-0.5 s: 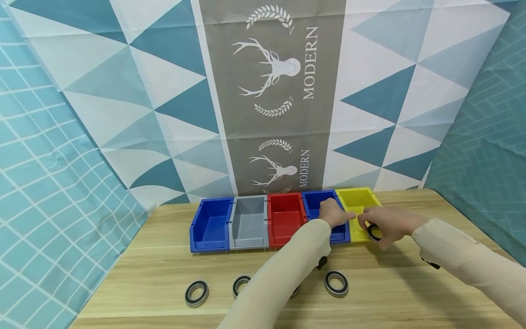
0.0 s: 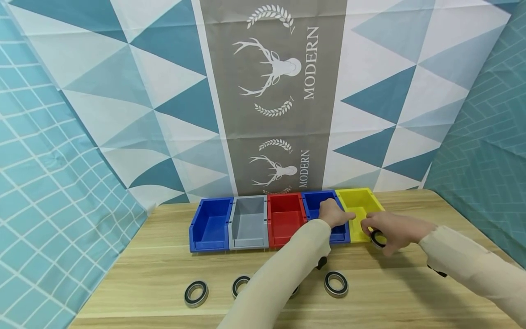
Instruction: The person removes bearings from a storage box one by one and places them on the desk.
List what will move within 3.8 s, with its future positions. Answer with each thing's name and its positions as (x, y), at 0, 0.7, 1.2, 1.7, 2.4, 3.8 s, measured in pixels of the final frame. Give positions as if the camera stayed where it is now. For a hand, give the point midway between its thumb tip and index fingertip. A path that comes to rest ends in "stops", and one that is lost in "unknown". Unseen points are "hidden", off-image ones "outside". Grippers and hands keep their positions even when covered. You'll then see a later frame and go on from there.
black and silver ball bearing: (379, 239) (381, 248) (383, 258) (382, 266) (381, 275) (379, 279)
right hand: (375, 247) (378, 257) (380, 266) (378, 275) (377, 284) (372, 287)

